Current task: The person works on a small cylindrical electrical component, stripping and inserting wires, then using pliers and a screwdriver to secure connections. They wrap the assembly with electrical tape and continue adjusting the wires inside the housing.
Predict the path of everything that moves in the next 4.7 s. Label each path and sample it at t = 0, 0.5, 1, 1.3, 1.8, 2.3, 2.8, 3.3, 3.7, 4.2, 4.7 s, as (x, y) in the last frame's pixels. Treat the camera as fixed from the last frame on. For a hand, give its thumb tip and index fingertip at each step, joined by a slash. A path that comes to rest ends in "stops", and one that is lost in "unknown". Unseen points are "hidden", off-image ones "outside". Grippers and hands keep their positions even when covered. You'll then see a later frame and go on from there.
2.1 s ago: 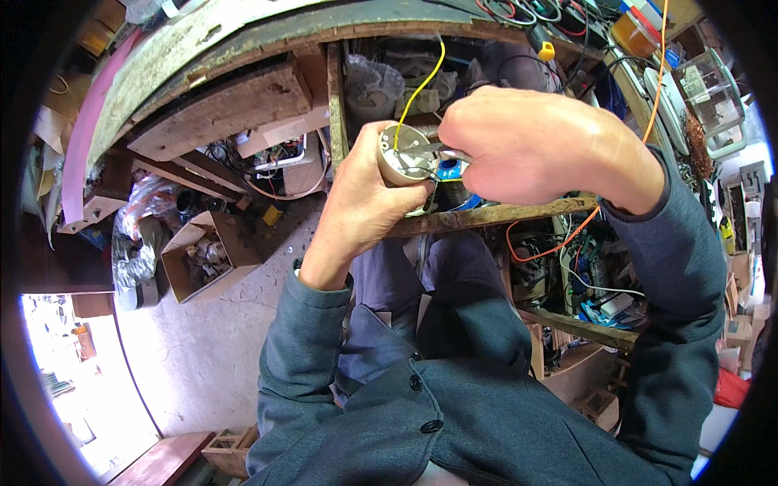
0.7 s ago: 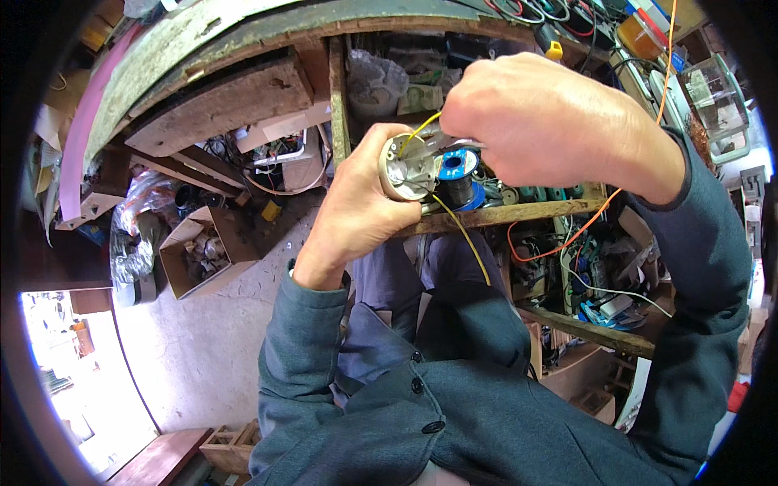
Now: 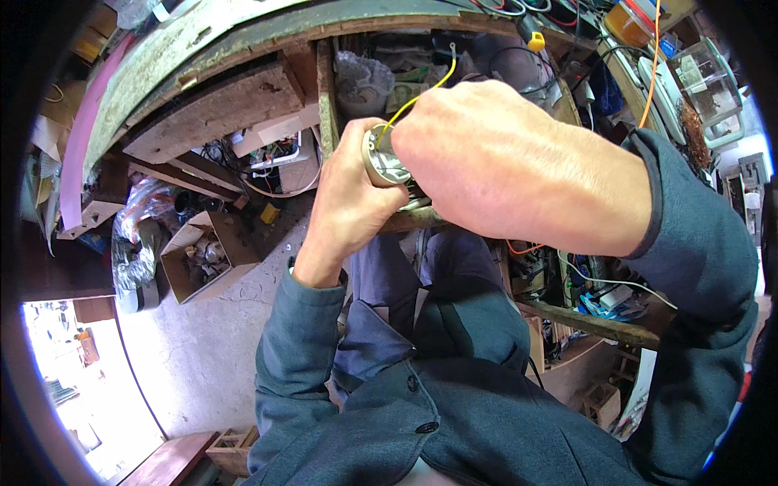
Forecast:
white lamp socket with yellow wires: (384, 156) (373, 141) (374, 132) (377, 132) (367, 129) (378, 128) (383, 138) (399, 157) (402, 156) (391, 162) (405, 167)
silver metal pliers: (425, 134) (425, 134) (429, 129) (431, 129) (465, 115) hidden hidden hidden hidden hidden hidden
left hand: (400, 184)/(387, 128) (407, 181)/(383, 118) (402, 171)/(380, 109) (395, 167)/(378, 109) (379, 162)/(381, 111) (398, 158)/(384, 111) (418, 168)/(374, 119) (390, 140)/(400, 116) (385, 146)/(400, 125) (375, 143)/(391, 126) (384, 142)/(399, 133)
right hand: (460, 175)/(452, 165) (476, 146)/(468, 139) (481, 142)/(471, 130) (480, 142)/(472, 129) (505, 133)/(515, 122) (509, 134)/(520, 127) (397, 129)/(391, 121) (401, 137)/(396, 133) (401, 144)/(403, 137) outside unknown

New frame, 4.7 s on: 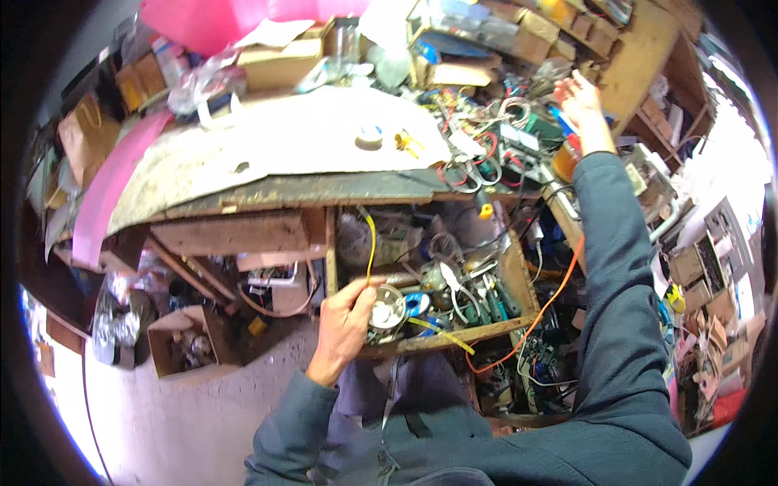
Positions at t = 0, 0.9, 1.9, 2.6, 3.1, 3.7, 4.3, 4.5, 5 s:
grey and orange soldering iron: (555, 141) (500, 246) (466, 286) stops
left hand: (372, 290)/(382, 283) (378, 291)/(394, 286) (385, 297)/(400, 293) stops
right hand: (573, 67)/(568, 76) (554, 239)/(533, 236) (503, 286)/(488, 273) (499, 294)/(489, 281) stops

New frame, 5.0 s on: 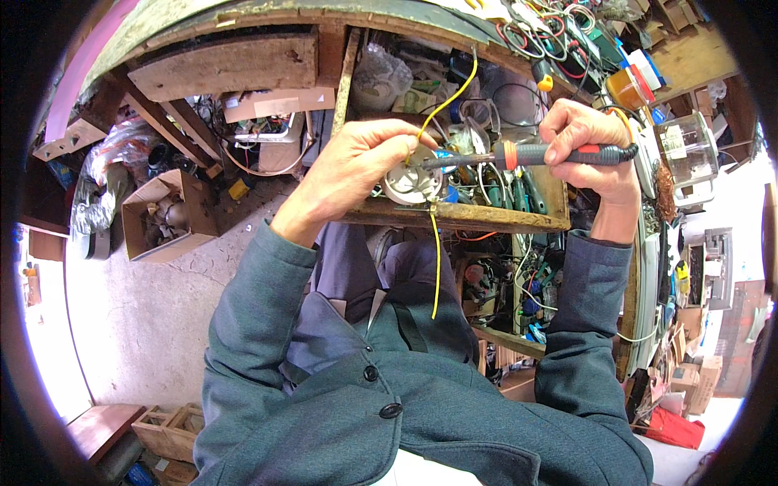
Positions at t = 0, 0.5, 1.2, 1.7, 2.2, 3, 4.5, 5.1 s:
grey and orange soldering iron: (514, 154) (525, 157) (523, 156) (516, 157) (516, 157) (509, 154) (537, 159) (557, 161)
right hand: (550, 176)/(551, 160) (559, 176)/(558, 157) (562, 170)/(559, 154) (556, 165)/(552, 151) (555, 164)/(552, 150) (547, 158)/(542, 145) (575, 164)/(569, 149) (603, 174)/(600, 152)

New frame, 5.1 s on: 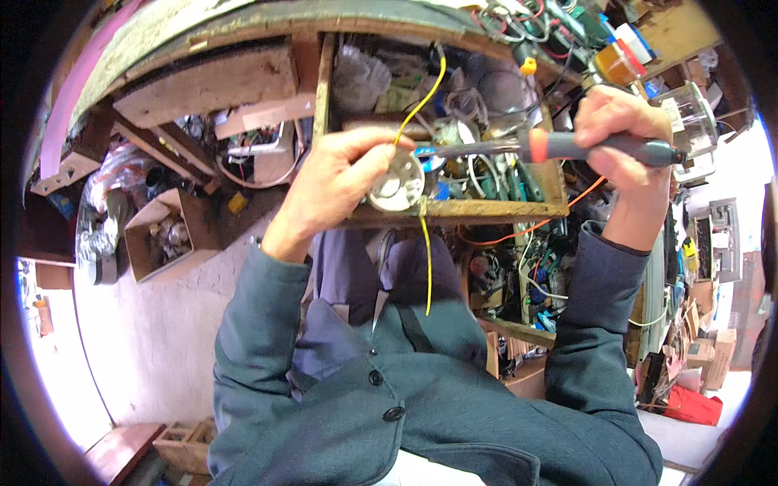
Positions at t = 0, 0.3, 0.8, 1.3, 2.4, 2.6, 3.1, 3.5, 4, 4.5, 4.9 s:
white lamp socket with yellow wires: (395, 180) (388, 181) (390, 179) (391, 181) (389, 169) (388, 170) (386, 172) (386, 174) (384, 174) (384, 174) (380, 159)
grey and orange soldering iron: (542, 146) (649, 39) (645, 8) outside hidden hidden hidden hidden hidden hidden outside
left hand: (389, 153)/(404, 149) (381, 154)/(397, 151) (378, 153)/(394, 143) (381, 156)/(394, 149) (380, 140)/(393, 137) (381, 142)/(394, 139) (375, 139)/(394, 137) (372, 137)/(391, 137) (369, 130)/(394, 138) (368, 131)/(389, 140) (359, 117)/(378, 122)
right hand: (593, 155)/(587, 132) (681, 52)/(685, 60) (649, 1)/(643, 3) outside (386, 123)/(383, 121) (384, 122)/(382, 121) (388, 131)/(400, 123) (386, 134)/(400, 125) (384, 134)/(398, 128) (385, 139)/(400, 129) (370, 189)/(380, 119)

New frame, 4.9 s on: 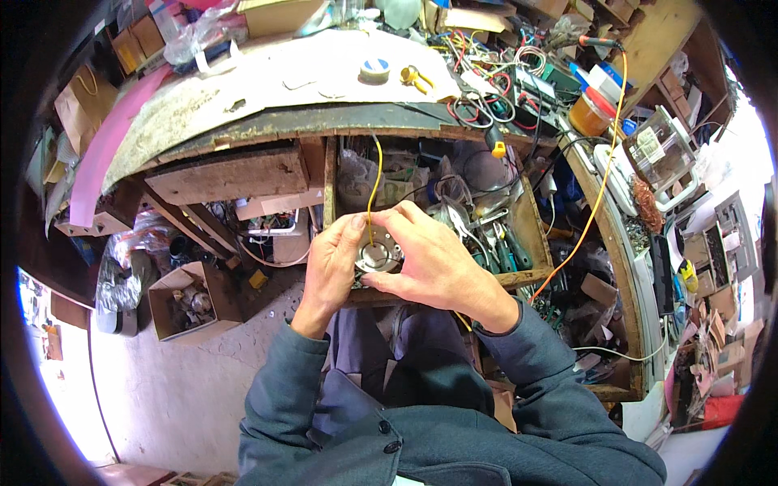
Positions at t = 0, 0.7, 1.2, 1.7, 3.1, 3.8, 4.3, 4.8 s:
white lamp socket with yellow wires: (378, 253) (386, 208) (382, 213) (411, 211) (398, 222) (397, 230) stops
left hand: (358, 219)/(376, 219) (377, 235)/(374, 202) (386, 240)/(372, 210) (386, 228)/(373, 193) (393, 239)/(379, 194) (401, 245)/(390, 202) (403, 245)/(392, 206) (389, 230)/(387, 207)
right hand: (371, 278)/(375, 220) (388, 237)/(389, 186) (398, 235)/(392, 204) (436, 210)/(414, 202) (434, 150)/(426, 145) (412, 228)/(406, 210) (412, 230)/(408, 215) (414, 209)/(413, 202)

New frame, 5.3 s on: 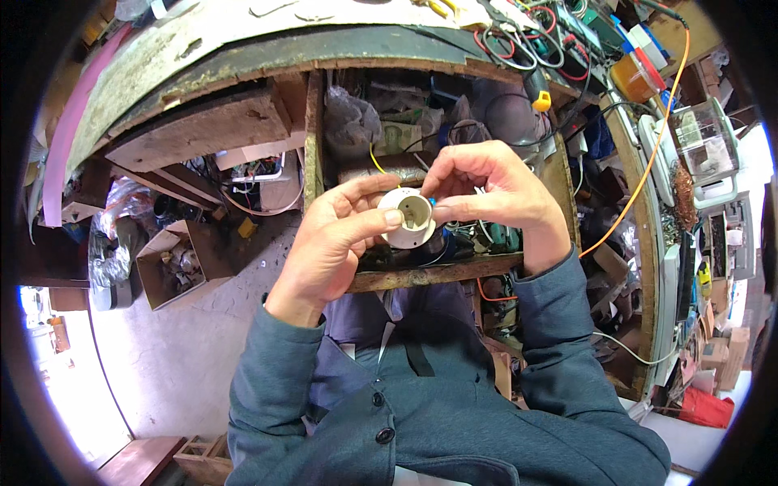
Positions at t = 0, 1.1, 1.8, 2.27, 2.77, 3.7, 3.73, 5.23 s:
left hand: (395, 213)/(396, 181) (411, 223)/(409, 190) (399, 227)/(412, 189) (398, 228)/(414, 191) (400, 227)/(414, 192) (399, 221)/(403, 185) (399, 221)/(404, 185) (407, 214)/(402, 176)
right hand: (430, 215)/(424, 194) (414, 225)/(418, 208) (420, 215)/(411, 200) (420, 216)/(414, 202) (419, 215)/(410, 198) (468, 259)/(446, 240) (465, 266)/(441, 246) outside

